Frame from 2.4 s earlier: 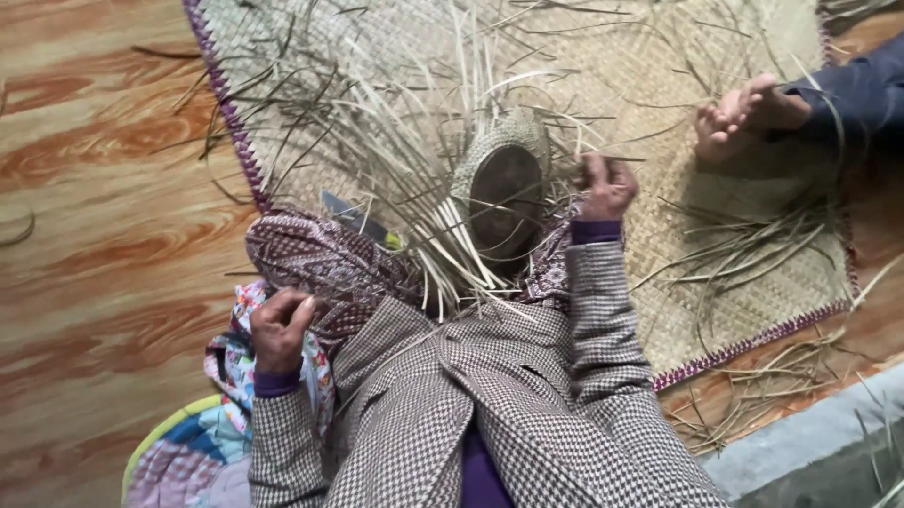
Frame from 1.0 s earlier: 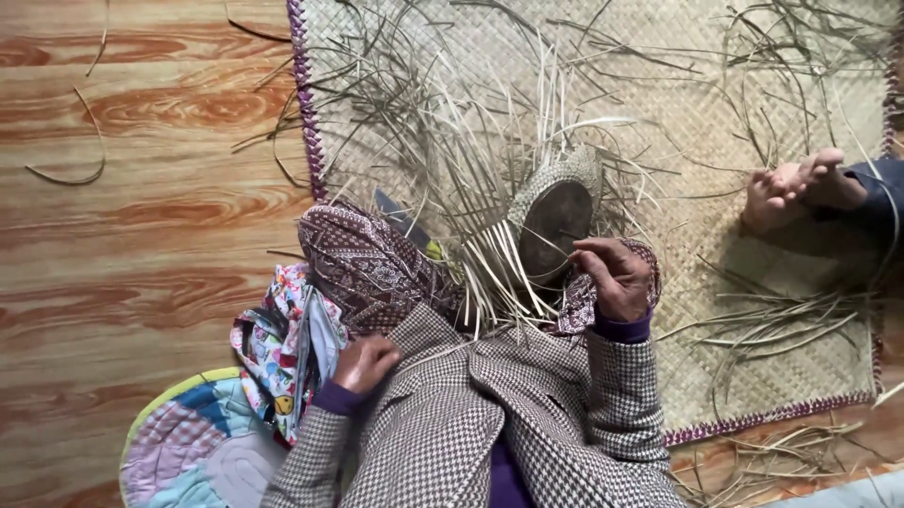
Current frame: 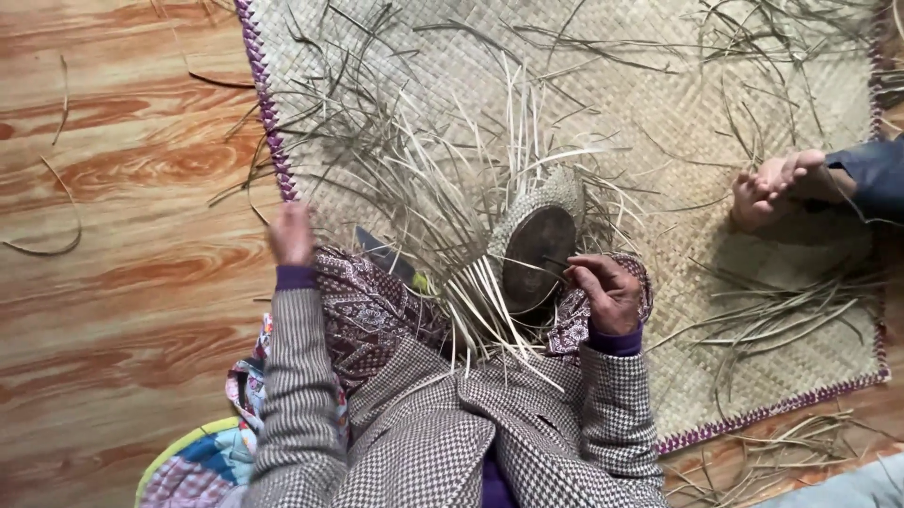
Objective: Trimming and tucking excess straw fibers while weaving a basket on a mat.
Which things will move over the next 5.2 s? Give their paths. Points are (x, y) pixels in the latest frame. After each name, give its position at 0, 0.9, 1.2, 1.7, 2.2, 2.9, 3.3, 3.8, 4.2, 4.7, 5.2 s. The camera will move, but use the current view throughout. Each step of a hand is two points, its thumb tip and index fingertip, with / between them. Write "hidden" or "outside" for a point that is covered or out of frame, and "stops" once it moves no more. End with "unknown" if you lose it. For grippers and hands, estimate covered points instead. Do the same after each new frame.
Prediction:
thin straw strand: (542, 268) (489, 329) (503, 305) (444, 283) (444, 276) (439, 281) (459, 271) hidden hidden hidden hidden
left hand: (306, 215)/(307, 211) (468, 334)/(466, 331) (421, 329)/(420, 334) (416, 289)/(418, 294) (422, 280)/(424, 284) (391, 296)/(392, 290) (449, 277)/(439, 277) (445, 272)/(439, 282) stops
right hand: (573, 268)/(568, 260) (497, 328)/(490, 326) (591, 267)/(584, 272) (467, 274)/(460, 265) (470, 267)/(472, 269) (468, 265)/(473, 267) (466, 268)/(471, 269) (574, 195)/(584, 203) (471, 275)/(487, 270) (481, 273)/(494, 268) (477, 316)/(460, 308)

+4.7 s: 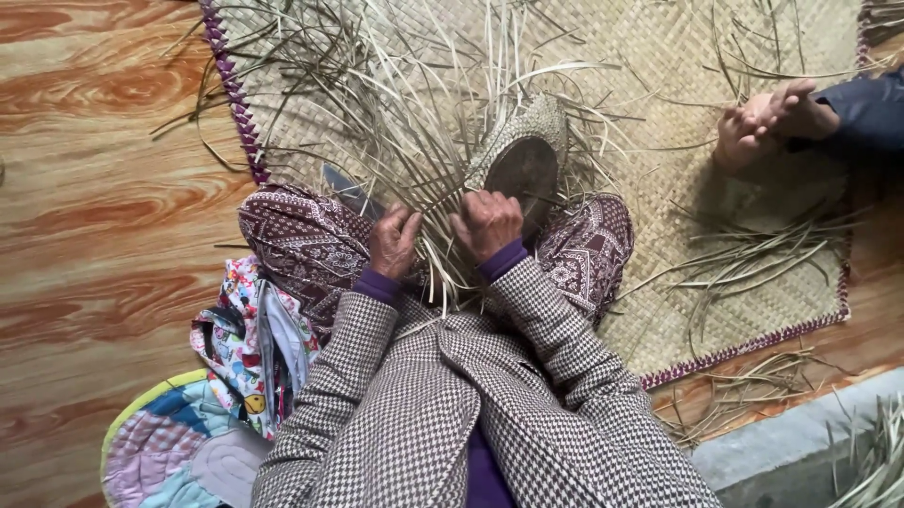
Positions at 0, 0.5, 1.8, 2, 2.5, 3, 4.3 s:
left hand: (421, 216)/(416, 231) (418, 213)/(414, 229) (416, 218)/(412, 235) (416, 218)/(412, 236) (416, 217)/(411, 235) (420, 215)/(414, 233) (231, 133)/(250, 156)
right hand: (458, 217)/(472, 211) (455, 260)/(437, 252) (500, 156)/(504, 150) (511, 148)/(527, 135) (522, 145)/(546, 120) (456, 205)/(443, 200) (436, 254)/(434, 250)

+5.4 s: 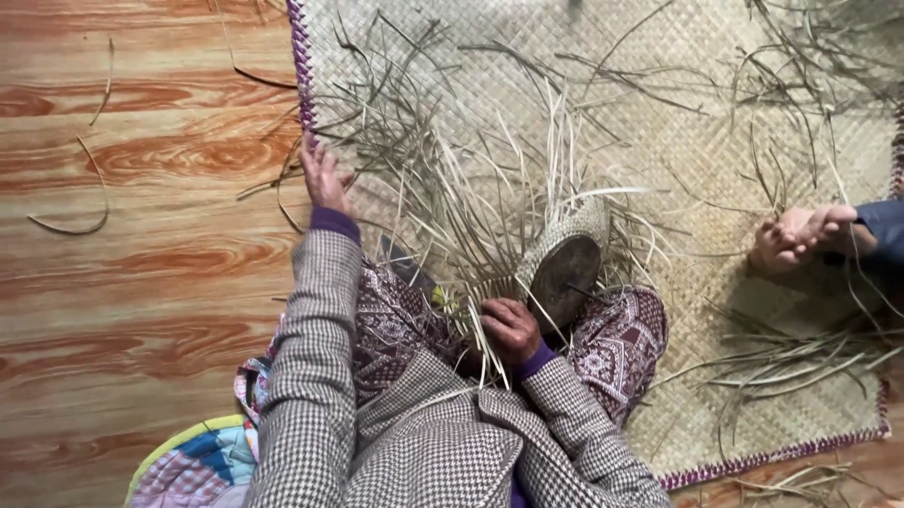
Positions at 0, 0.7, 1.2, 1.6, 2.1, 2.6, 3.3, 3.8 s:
partly woven straw basket on a round mold: (559, 265) (562, 269) (570, 285) (579, 289) stops
thin straw strand: hidden (315, 133) (365, 234) (601, 353) (606, 342) (633, 349) (575, 312) (528, 387)
left hand: (329, 157)/(307, 136) (274, 141)/(269, 117) (306, 236)/(285, 180) (582, 350)/(576, 348) (547, 312)/(549, 309) (451, 214)/(452, 225) (463, 304)/(469, 302) (500, 388)/(507, 380)
right hand: (481, 326)/(479, 319) (480, 329)/(478, 321) (498, 340)/(490, 329) (573, 404)/(577, 348) (702, 438)/(676, 420) outside (834, 369)/outside (548, 395)/(531, 404)

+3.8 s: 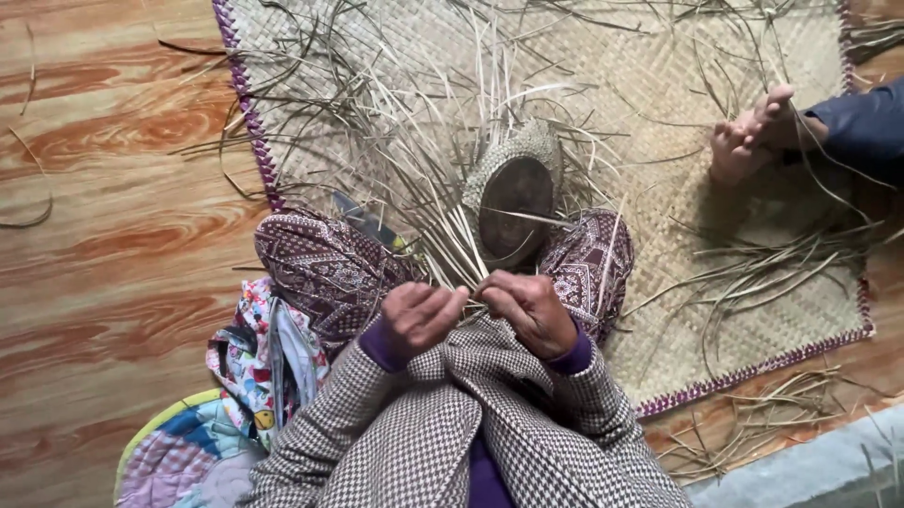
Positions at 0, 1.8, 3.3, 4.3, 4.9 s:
thin straw strand: (476, 292) (506, 268) (506, 205) (505, 205) (511, 199)
left hand: (454, 301)/(461, 294) (412, 293)/(415, 294) (371, 255)/(373, 257) (390, 240)/(394, 231) (427, 229)/(425, 233)
right hand: (488, 289)/(477, 304) (738, 204)/(715, 152) (449, 220)/(454, 217) (446, 219)/(453, 218) (451, 212)/(459, 212)

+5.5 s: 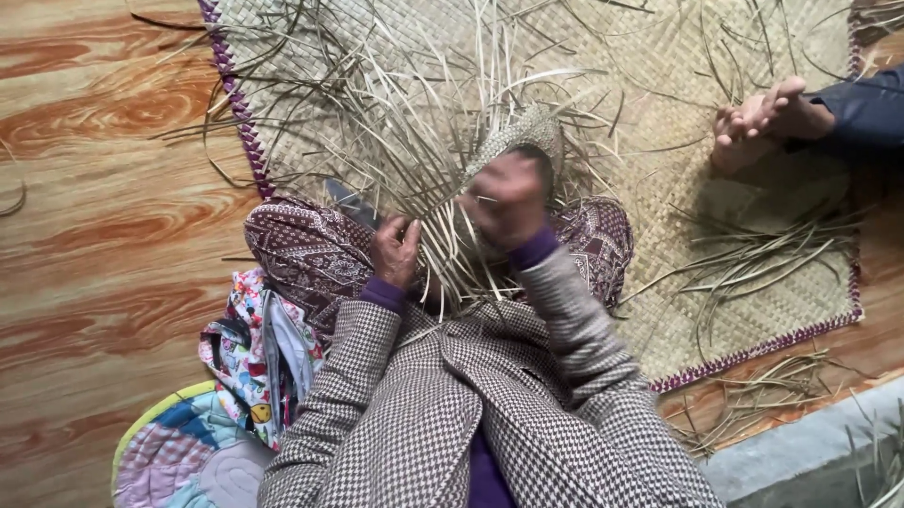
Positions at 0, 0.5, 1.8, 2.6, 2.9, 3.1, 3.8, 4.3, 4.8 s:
right hand: (472, 179)/(484, 192) (454, 216)/(462, 204) (423, 220)/(424, 221) (422, 236)/(424, 233) (429, 237)/(425, 232) (419, 227)/(426, 225) (419, 232)/(429, 226) (424, 216)/(427, 218) (428, 203)/(427, 208)

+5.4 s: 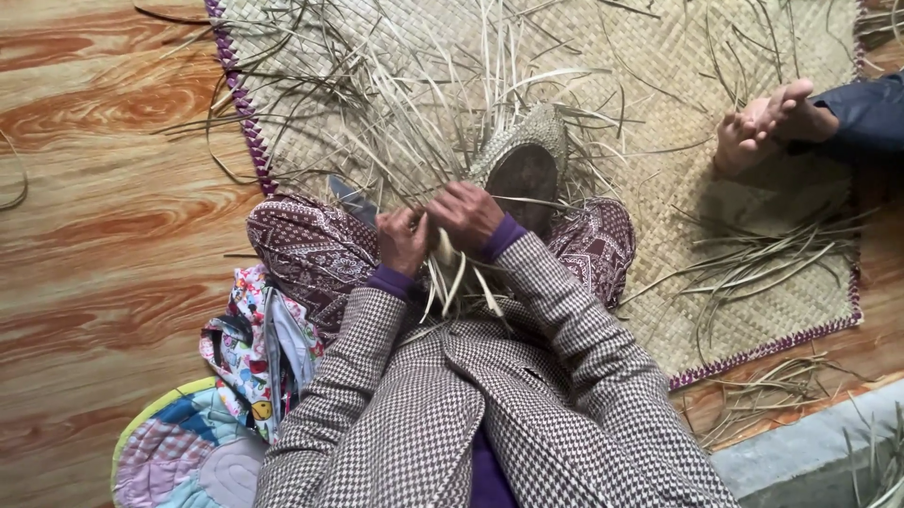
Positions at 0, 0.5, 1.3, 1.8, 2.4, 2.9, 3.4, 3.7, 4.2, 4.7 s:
left hand: (429, 215)/(426, 218) (429, 214)/(428, 214) (435, 211)/(432, 194) (414, 193)/(421, 186) (335, 153)/(331, 160) (283, 171)/(292, 156) (435, 214)/(429, 209) (439, 212)/(434, 208) (435, 211)/(434, 209) (444, 206)/(444, 209)
right hand: (434, 206)/(435, 205) (438, 192)/(436, 196) (446, 219)/(443, 216) (445, 221)/(443, 217) (444, 221)/(444, 218) (444, 219)/(442, 219) (443, 218)/(443, 218) (443, 211)/(442, 213) (443, 224)/(441, 220) (436, 195)/(441, 199)

